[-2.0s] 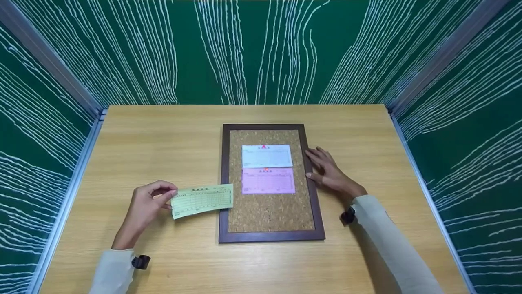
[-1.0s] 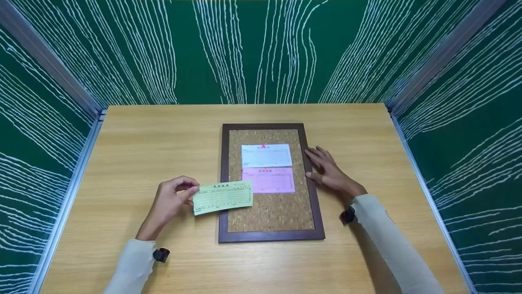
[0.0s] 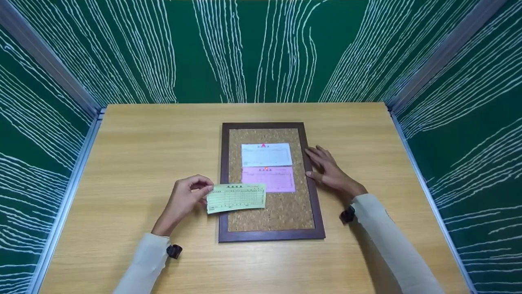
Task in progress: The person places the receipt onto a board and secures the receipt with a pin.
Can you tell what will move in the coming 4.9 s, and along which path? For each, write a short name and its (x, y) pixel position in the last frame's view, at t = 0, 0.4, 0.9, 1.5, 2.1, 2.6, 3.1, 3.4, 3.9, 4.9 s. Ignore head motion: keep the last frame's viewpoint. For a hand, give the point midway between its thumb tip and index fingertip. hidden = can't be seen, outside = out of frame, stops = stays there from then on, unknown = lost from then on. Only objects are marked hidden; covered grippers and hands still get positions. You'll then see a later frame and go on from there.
light green paper receipt: (237, 198) (238, 198) (241, 198) (243, 198) (246, 197) (249, 197) (253, 196) (256, 196) (259, 196) (268, 206)
left hand: (224, 186) (226, 186) (228, 186) (230, 186) (233, 185) (237, 184) (240, 183) (243, 184) (246, 182) (255, 193)

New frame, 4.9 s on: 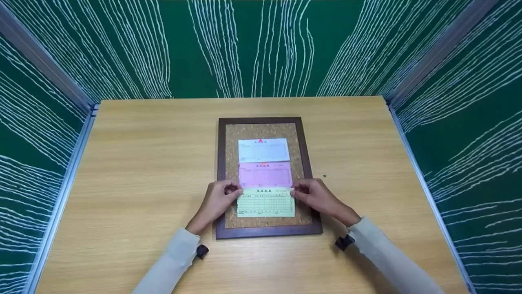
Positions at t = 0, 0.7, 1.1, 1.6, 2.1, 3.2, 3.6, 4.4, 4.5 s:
right hand: (301, 193) (302, 194) (303, 194) (303, 193) (303, 192) (303, 192) (303, 189) (312, 176) (314, 175)

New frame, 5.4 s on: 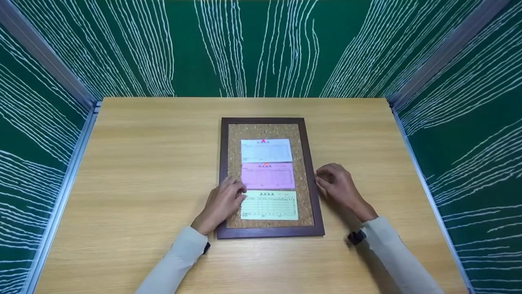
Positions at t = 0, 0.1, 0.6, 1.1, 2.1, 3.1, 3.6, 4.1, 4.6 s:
left hand: (256, 192) (256, 192) (257, 192) (256, 195) (257, 203) (257, 202) unknown
right hand: (326, 174) (327, 174) (333, 173) (336, 173) (340, 176) (340, 175) (339, 175) (336, 173) (332, 171)

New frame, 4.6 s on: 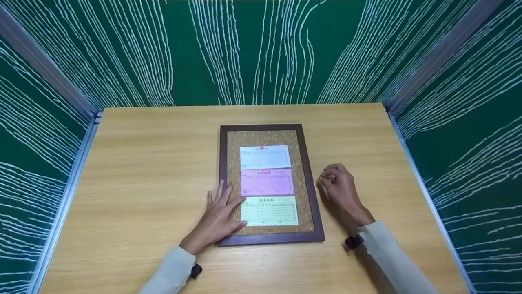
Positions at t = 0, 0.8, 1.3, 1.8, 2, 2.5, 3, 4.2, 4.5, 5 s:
small dark push pin: (318, 180) (305, 180) (289, 185) (283, 187) (282, 188) (279, 191) (275, 194) (268, 195) stops
right hand: (331, 176) (317, 178) (300, 184) (293, 188) (292, 188) (290, 191) (287, 194) (281, 194) stops

